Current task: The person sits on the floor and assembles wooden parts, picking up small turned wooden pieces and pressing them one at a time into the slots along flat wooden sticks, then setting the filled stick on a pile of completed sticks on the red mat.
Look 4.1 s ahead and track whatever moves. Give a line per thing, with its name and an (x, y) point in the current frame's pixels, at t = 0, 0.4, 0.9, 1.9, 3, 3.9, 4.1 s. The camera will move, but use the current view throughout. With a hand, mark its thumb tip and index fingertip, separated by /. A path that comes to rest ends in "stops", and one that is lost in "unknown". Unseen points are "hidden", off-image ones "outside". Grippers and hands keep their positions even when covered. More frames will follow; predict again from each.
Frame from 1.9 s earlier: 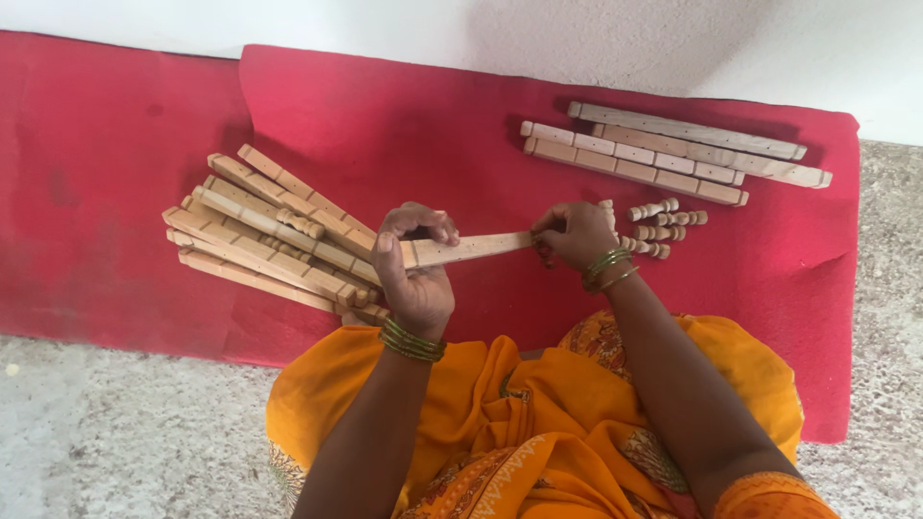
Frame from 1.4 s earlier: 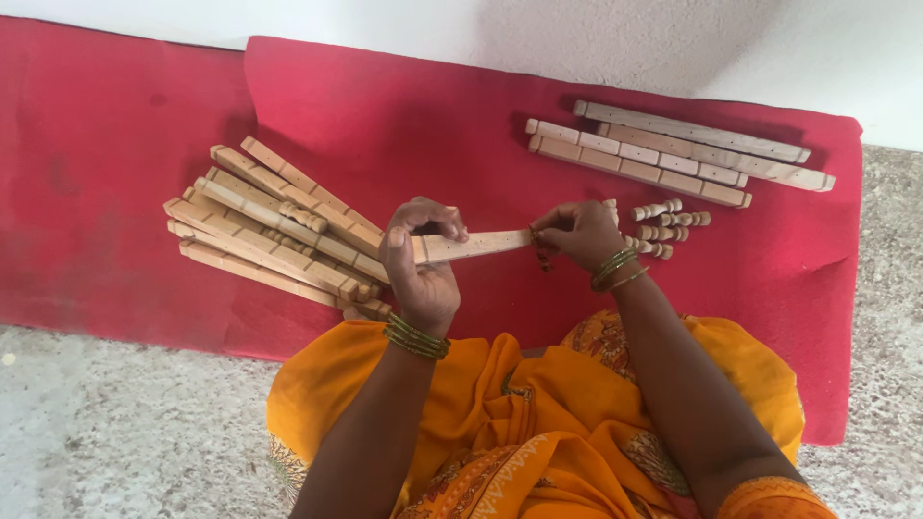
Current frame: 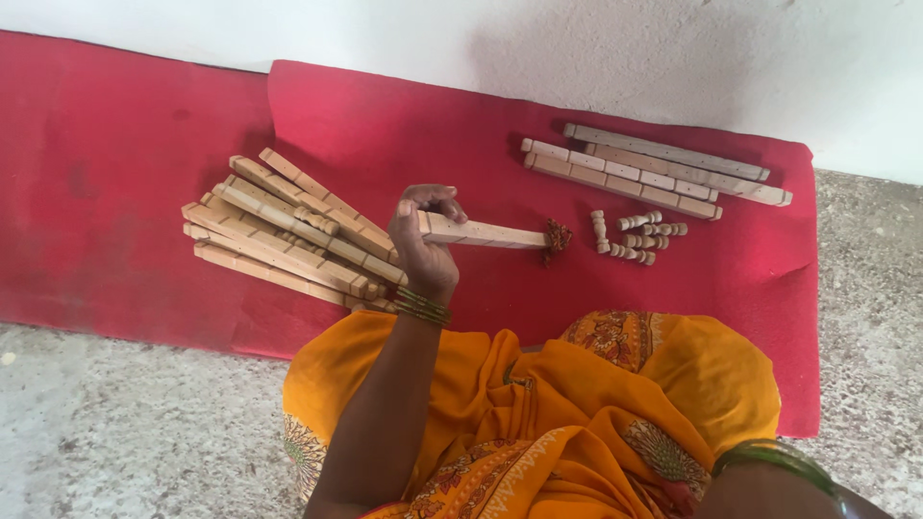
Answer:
long notched wooden stick: (483, 234) (483, 234) (480, 241) (444, 235) (441, 236) (492, 231) (485, 236)
left hand: (403, 203)/(448, 199) (403, 203)/(449, 198) (406, 214)/(448, 207) (418, 213)/(462, 193) (418, 217)/(459, 196) (447, 209)/(476, 191) (440, 207)/(477, 197)
right hand: (622, 489)/(602, 483) (531, 245)/(548, 208) (551, 220)/(549, 223) (467, 241)/(462, 233) (461, 239)/(458, 234) (577, 226)/(572, 217) (555, 232)/(553, 226)

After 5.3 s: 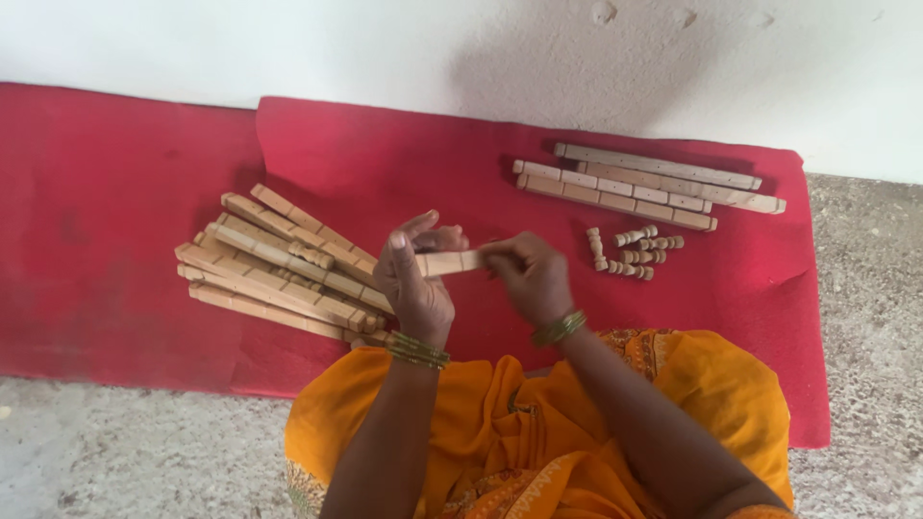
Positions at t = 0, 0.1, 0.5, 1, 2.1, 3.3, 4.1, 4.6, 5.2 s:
long notched wooden stick: (459, 261) (469, 259) (462, 262) (457, 262) (455, 263) (507, 252) (451, 259) stops
left hand: (393, 239)/(434, 220) (393, 235)/(436, 221) (394, 239)/(434, 220) (382, 241)/(421, 215) (398, 241)/(435, 246) (384, 238)/(426, 233) (365, 235)/(409, 231) (348, 232)/(389, 230) (362, 235)/(400, 233)
right hand: (490, 253)/(486, 252) (518, 248)/(513, 244) (514, 240)/(508, 237) (486, 244)/(481, 244) (481, 249)/(475, 246) (432, 277)/(426, 269) (523, 250)/(523, 244) stops

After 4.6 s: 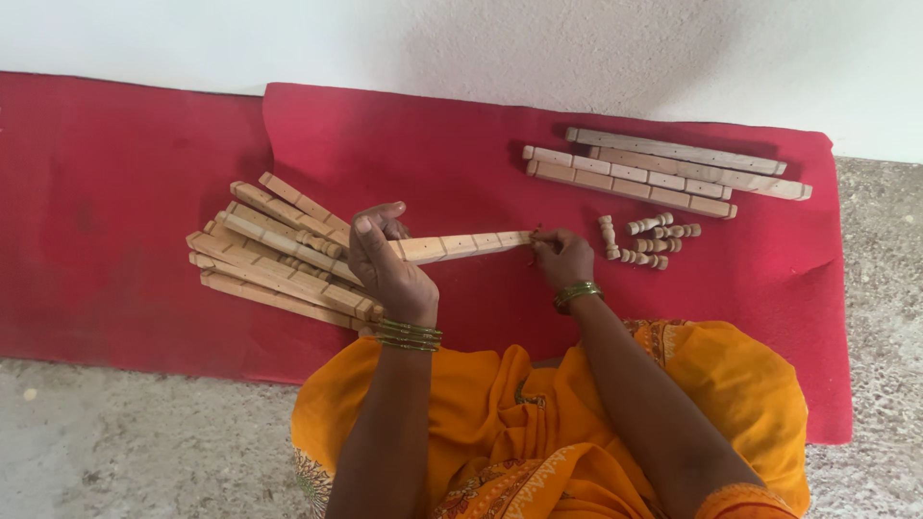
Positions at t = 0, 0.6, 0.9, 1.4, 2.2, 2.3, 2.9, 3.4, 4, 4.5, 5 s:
long notched wooden stick: (456, 247) (456, 248) (467, 253) (464, 254) (477, 239) (475, 233) (478, 236) (541, 292) (511, 322) stops
small crumpled orange-brown rag: (538, 239) (533, 238) (542, 238) (530, 238) (539, 233) (562, 229) (566, 219) (552, 220) (509, 260) (471, 240) (491, 251)
left hand: (358, 220)/(399, 218) (372, 222)/(410, 220) (396, 227)/(429, 228) (408, 227)/(442, 233) (417, 220)/(443, 190) (450, 224)/(450, 188) (478, 234)/(470, 220) (527, 368)/(535, 328) (516, 274)/(518, 231) (468, 234)/(464, 227) (468, 246)/(490, 241)
right hand: (535, 242)/(536, 237) (533, 236)/(531, 231) (543, 233)/(540, 231) (531, 229)/(525, 226) (545, 226)/(539, 224) (569, 218)/(561, 216) (573, 204)/(564, 200) (561, 209)/(557, 208) (512, 239)/(504, 238) (495, 257)/(492, 242) (499, 251)/(505, 238)

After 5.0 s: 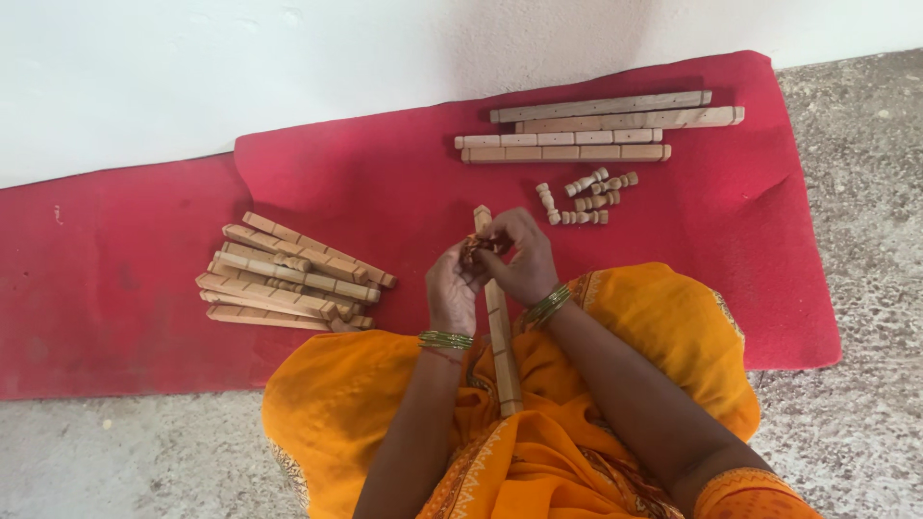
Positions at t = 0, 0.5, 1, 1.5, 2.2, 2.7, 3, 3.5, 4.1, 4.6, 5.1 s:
long notched wooden stick: (498, 313) (498, 313) (498, 313) (494, 304) (403, 250) (407, 222) (407, 220) (385, 229) (385, 233) (374, 236) (367, 239)
small crumpled orange-brown rag: (475, 249) (466, 251) (468, 262) (501, 218) (528, 205) (515, 232) (487, 208) (461, 259) (464, 261) (484, 261) (504, 261)
left hand: (452, 249)/(474, 241) (455, 241)/(444, 233) (457, 242)/(463, 238) (511, 291)/(469, 263) (440, 234)/(420, 217) (389, 197)/(365, 164) (380, 172)/(392, 161) (406, 210)/(416, 189) (407, 215)/(420, 192) (430, 226)/(458, 194) (320, 201)/(308, 171)
right hand: (481, 248)/(483, 235) (479, 254)/(464, 238) (469, 262)/(470, 258) (507, 217)/(509, 212) (531, 198)/(535, 196) (524, 232)/(526, 226) (493, 219)/(495, 201) (464, 262)/(458, 255) (467, 268)/(470, 266) (489, 273)/(497, 269) (505, 258)/(506, 253)

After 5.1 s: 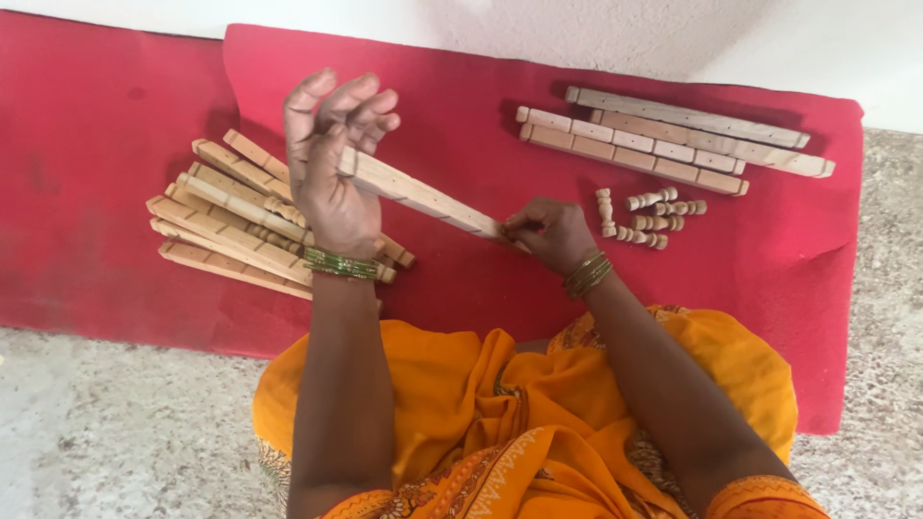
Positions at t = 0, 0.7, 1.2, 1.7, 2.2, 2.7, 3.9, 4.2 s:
long notched wooden stick: (421, 196) (469, 187) (526, 214) (485, 185) (483, 192) (479, 202) stops
small crumpled orange-brown rag: (506, 232) (547, 233) (523, 159) (539, 229) (554, 226) (530, 203) (496, 209) (484, 202)
left hand: (334, 121)/(328, 77) (424, 111)/(445, 79) (502, 119)/(543, 98) (450, 106)/(484, 82) (433, 111)/(455, 85) (438, 155)/(461, 142) (459, 117)/(472, 107) (477, 121)/(484, 112)
right hand: (508, 229)/(510, 225) (550, 234)/(554, 226) (534, 177)/(541, 167) (542, 229)/(540, 226) (542, 227)/(548, 221) (532, 206)/(540, 199) (493, 217)/(497, 213) (488, 193)/(489, 190)

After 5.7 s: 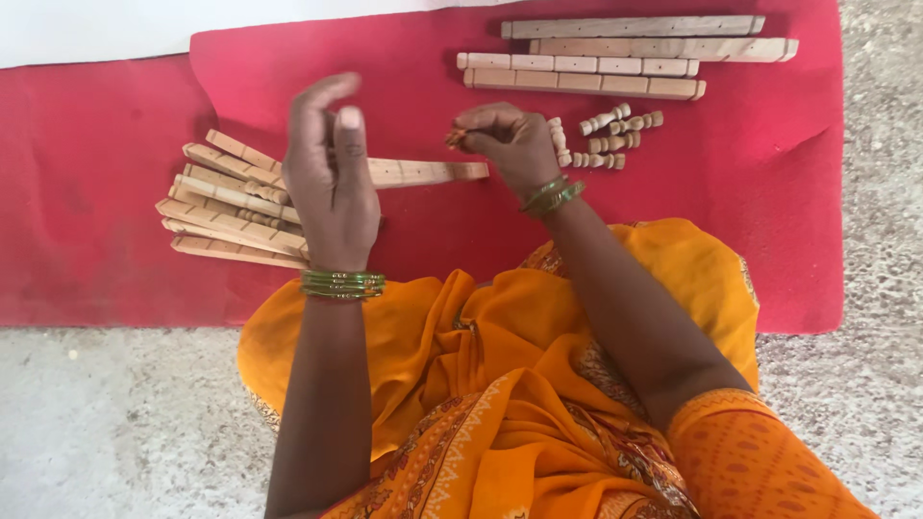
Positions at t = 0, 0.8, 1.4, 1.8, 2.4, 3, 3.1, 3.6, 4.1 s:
long notched wooden stick: (408, 173) (407, 166) (381, 178) (383, 174) (395, 156) (408, 136) (402, 135) (399, 144) (386, 149)
small crumpled orange-brown rag: (456, 138) (448, 169) (493, 171) (492, 149) (480, 153) (465, 158) (469, 162) (494, 171) (505, 173)
left hand: (347, 112)/(349, 85) (351, 91)/(393, 99) (293, 124)/(343, 124) (288, 107)/(320, 111) (425, 36)/(447, 45) (343, 28)/(387, 43) (335, 31)/(375, 47) (313, 48)/(354, 60) (455, 136)/(441, 130)
right hand: (465, 134)/(461, 122) (452, 168)/(448, 164) (498, 172)/(491, 168) (499, 145)/(494, 141) (447, 149)/(456, 148) (470, 155)/(471, 156) (473, 157)/(474, 162) (497, 164)/(499, 170) (506, 173)/(499, 172)

